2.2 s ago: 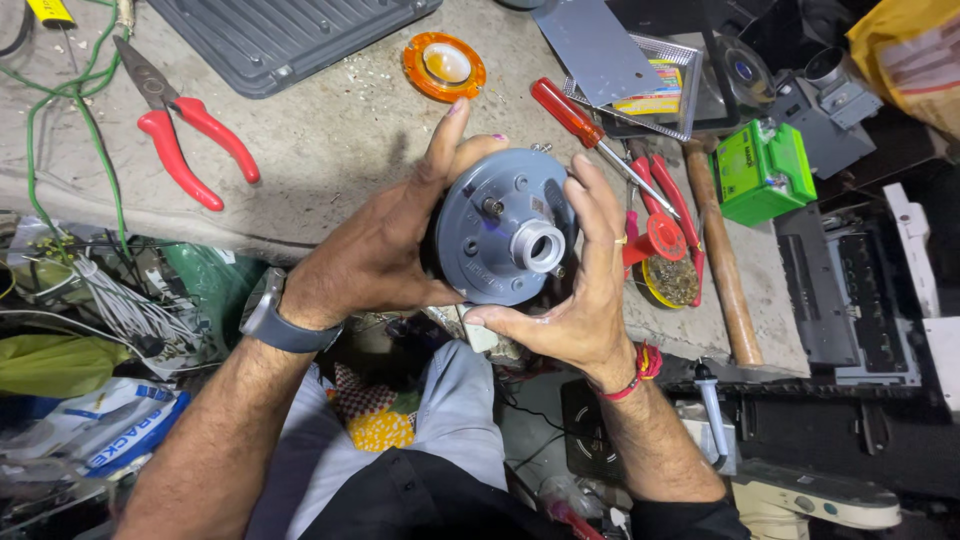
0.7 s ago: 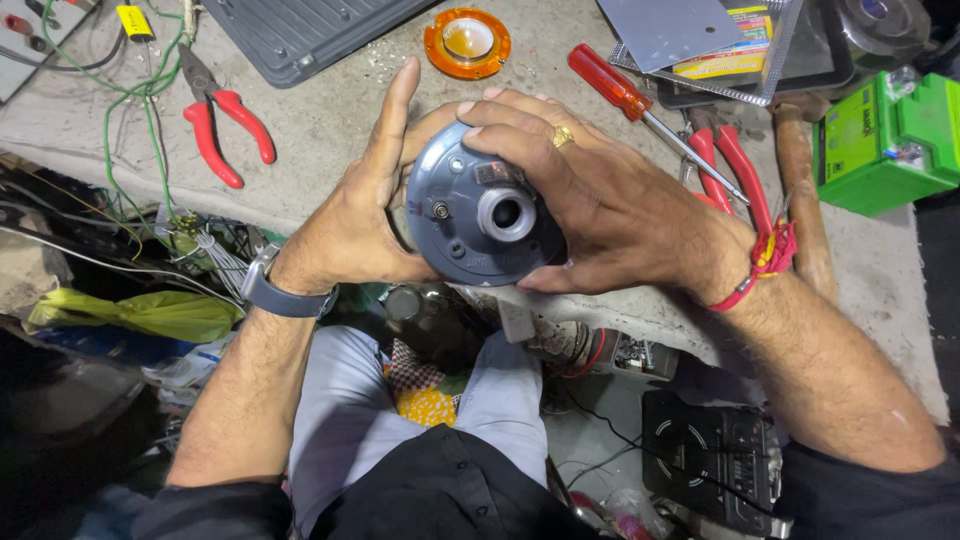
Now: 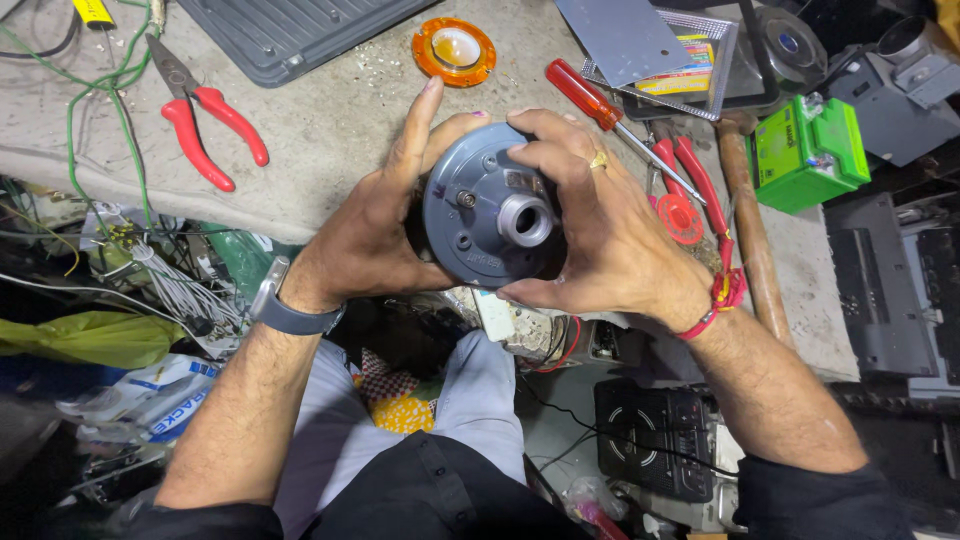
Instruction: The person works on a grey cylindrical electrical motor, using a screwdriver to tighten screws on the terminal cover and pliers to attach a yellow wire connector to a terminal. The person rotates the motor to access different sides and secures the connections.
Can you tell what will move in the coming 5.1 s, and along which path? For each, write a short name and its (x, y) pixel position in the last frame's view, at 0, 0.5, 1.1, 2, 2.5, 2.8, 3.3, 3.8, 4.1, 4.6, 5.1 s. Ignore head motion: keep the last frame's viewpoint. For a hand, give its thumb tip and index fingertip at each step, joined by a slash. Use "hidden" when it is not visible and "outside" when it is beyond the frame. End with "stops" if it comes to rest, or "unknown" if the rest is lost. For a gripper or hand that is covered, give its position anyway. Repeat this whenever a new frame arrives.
grey round motor cover with threaded neck: (495, 207) (490, 209) (494, 209) (558, 160) (487, 170) (458, 153) (448, 161) stops
dark grey cylindrical motor body: (477, 213) (472, 214) (474, 211) (465, 184) (435, 191) (417, 195) (403, 201) (399, 200) (401, 208) stops
left hand: (478, 277)/(428, 86) (475, 284)/(419, 96) (472, 299)/(419, 97) (478, 269)/(386, 68) (468, 258)/(432, 124) (465, 263)/(375, 67) (455, 262)/(364, 66) stops
right hand: (509, 294)/(521, 152) (487, 297)/(529, 157) (465, 298)/(545, 172) (517, 263)/(614, 97) (505, 270)/(511, 78) (484, 245)/(471, 60) (477, 257)/(446, 78) (472, 252)/(444, 77) (469, 259)/(446, 83) stops

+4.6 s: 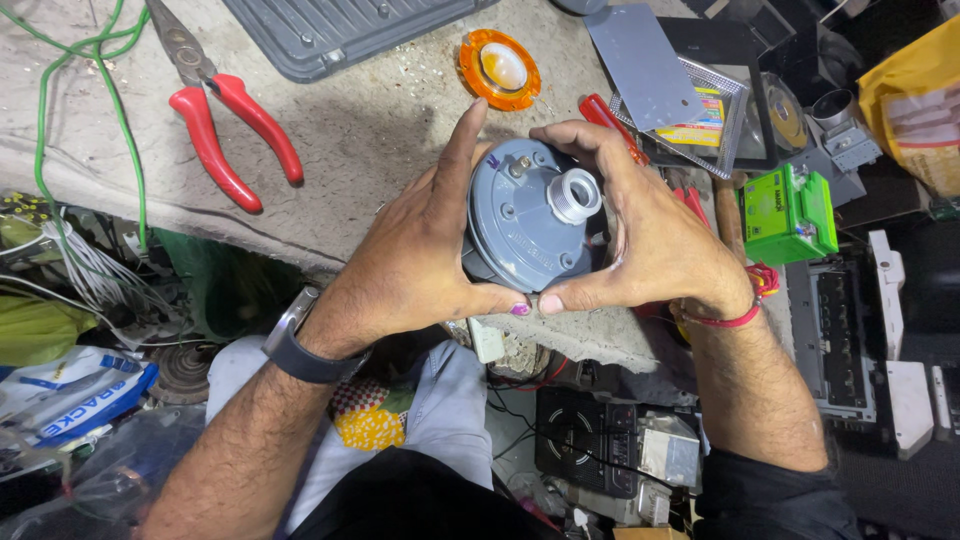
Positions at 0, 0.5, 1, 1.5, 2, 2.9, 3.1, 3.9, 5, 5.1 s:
grey round motor cover with threaded neck: (534, 213) (538, 217) (534, 218) (537, 219) (559, 272) (557, 277) (526, 261) (542, 271) (541, 278) (542, 278)
left hand: (524, 314)/(472, 101) (523, 316)/(474, 102) (524, 317)/(474, 103) (523, 314)/(481, 105) (487, 346)/(551, 149) (535, 341)/(563, 187) (506, 331)/(525, 169) (518, 338)/(537, 179) (517, 346)/(542, 182) (518, 348)/(543, 181)
right hand: (545, 310)/(551, 130) (548, 315)/(554, 135) (544, 316)/(552, 135) (546, 318)/(547, 140) (517, 346)/(619, 228) (748, 180)/(758, 156) (716, 193)/(724, 182) (652, 261)/(674, 252) (583, 420)/(617, 405) (574, 412)/(605, 397)

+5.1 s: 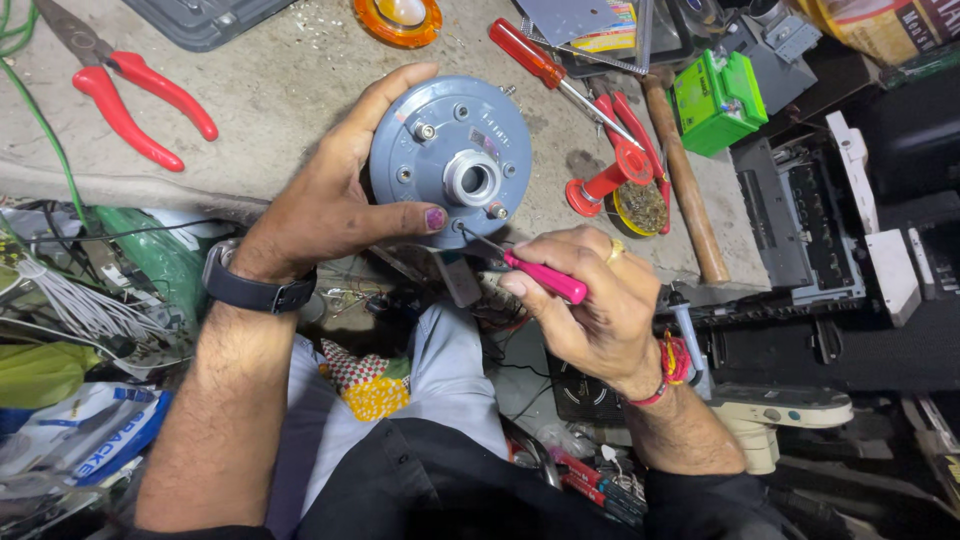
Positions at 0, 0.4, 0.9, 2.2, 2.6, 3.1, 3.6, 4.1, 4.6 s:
small pink screwdriver: (531, 272) (485, 268) (477, 269) (467, 219) (459, 214) (471, 215) (656, 212) (553, 161) (532, 177)
left hand: (443, 228)/(430, 70) (446, 223)/(424, 65) (445, 223)/(423, 67) (445, 226)/(421, 68) (445, 231)/(420, 69) (439, 226)/(418, 69) (444, 229)/(422, 76) (439, 219)/(409, 72) (448, 211)/(414, 71)
right hand: (503, 271)/(525, 247) (462, 266)/(473, 241) (455, 264)/(466, 237) (432, 216)/(456, 197) (432, 212)/(447, 184) (441, 217)/(462, 188) (610, 186)/(659, 160) (525, 199)/(544, 165) (511, 127)/(518, 112)

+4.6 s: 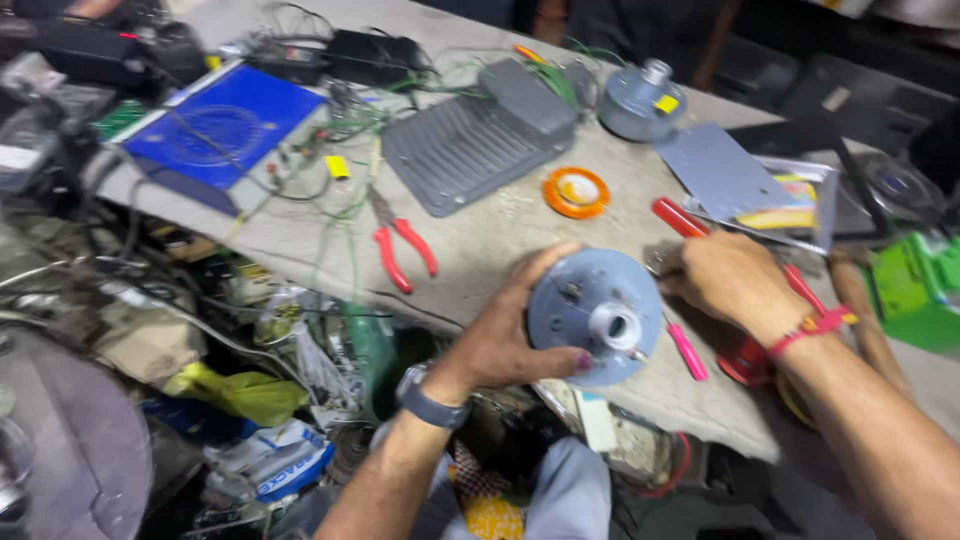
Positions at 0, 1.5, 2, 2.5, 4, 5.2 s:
grey round motor cover with threaded neck: (595, 315) (573, 289) (554, 283) (566, 292) (573, 291) (574, 291)
large red-handled screwdriver: (687, 224) (687, 224) (687, 224) (722, 258) (631, 194) (631, 215)
left hand: (583, 364)/(574, 248) (569, 359)/(563, 240) (559, 340)/(550, 242) (564, 326)/(533, 234) (577, 351)/(539, 241) (584, 370)/(530, 230)
right hand: (666, 287)/(676, 274) (577, 340)/(554, 318) (536, 331)/(539, 301) (775, 279)/(782, 264) (589, 232)/(593, 234) (632, 214)/(631, 223)

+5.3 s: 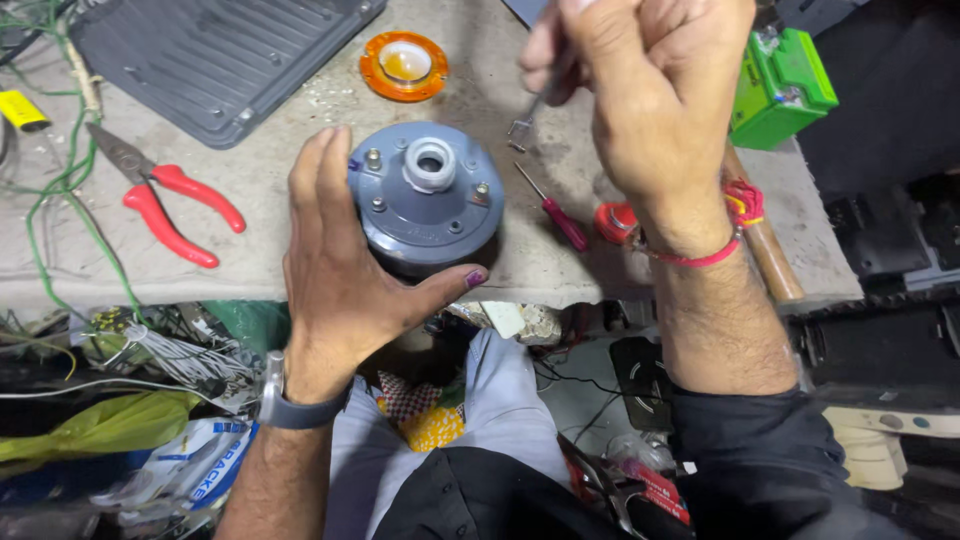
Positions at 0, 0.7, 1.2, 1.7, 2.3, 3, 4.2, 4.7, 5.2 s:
grey round motor cover with threaded neck: (426, 186) (439, 191) (440, 191) (460, 223) (462, 220) (440, 192) (447, 187) stops
large red-handled screwdriver: (558, 72) (524, 88) (530, 108) (530, 108) (530, 108) (530, 108) (586, 59) (544, 47) (516, 67)
small silver screw: hidden hidden hidden (594, 193) (505, 219) (482, 181) (476, 188) stops
left hand: (475, 278)/(335, 134) (461, 265)/(371, 103) (482, 247)/(366, 97) (472, 270)/(412, 167) (487, 273)/(416, 161) (473, 251)/(374, 99) (476, 241)/(381, 91) (474, 239)/(383, 93) (475, 243)/(388, 97)
right hand: (585, 1)/(561, 36) (543, 135)/(535, 113) (537, 133)/(525, 119) (598, 204)/(602, 179) (509, 230)/(525, 217) (505, 192)/(495, 178) (606, 16)/(594, 47) (534, 60)/(555, 49) (480, 104)/(523, 89)

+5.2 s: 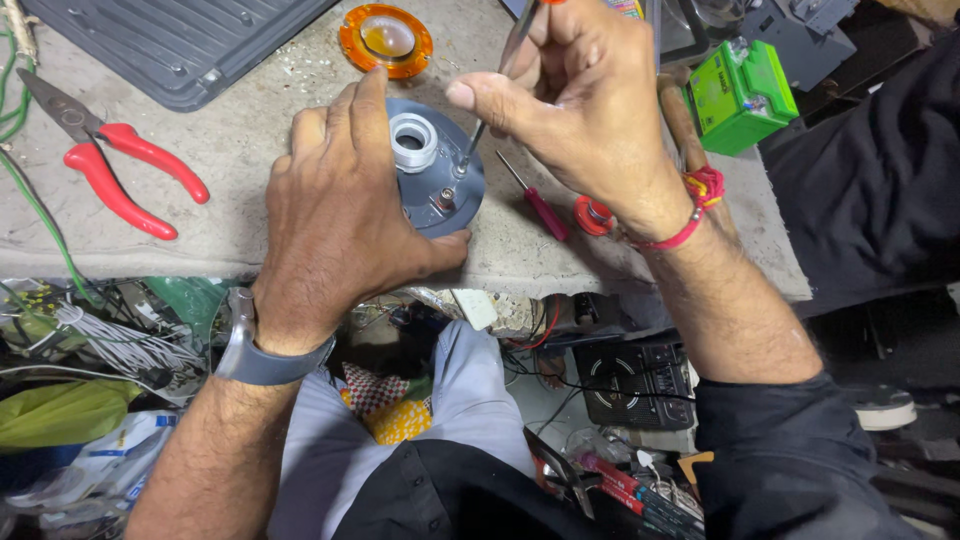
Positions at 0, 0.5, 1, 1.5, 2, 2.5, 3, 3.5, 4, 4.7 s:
grey round motor cover with threaded neck: (429, 168) (429, 168) (428, 168) (408, 171) (400, 168) (389, 167) stops
dark grey cylindrical motor body: hidden hidden hidden (403, 244) (374, 236) (372, 234) (368, 235) (355, 229) (372, 238) (362, 237)
large red-handled screwdriver: (528, 21) hidden hidden (559, 84) (463, 64) (463, 64) (463, 64) (524, 99) (571, 6) (512, 78)
left hand: (454, 226)/(372, 67) (453, 229)/(377, 74) (450, 233)/(394, 87) (452, 258)/(348, 82) (437, 267)/(294, 68) (442, 258)/(287, 67) (440, 264)/(292, 74) (423, 258)/(374, 140) (415, 259)/(396, 201) (412, 262)/(392, 201)
right hand: (468, 81)/(513, 69) (483, 80)/(494, 55) (478, 97)/(508, 84) (561, 143)/(573, 125) (491, 122)/(504, 105) (422, 191)/(429, 169) (416, 230)/(396, 204) (541, 134)/(557, 115) (567, 42)/(586, 28) (469, 143)/(501, 111)

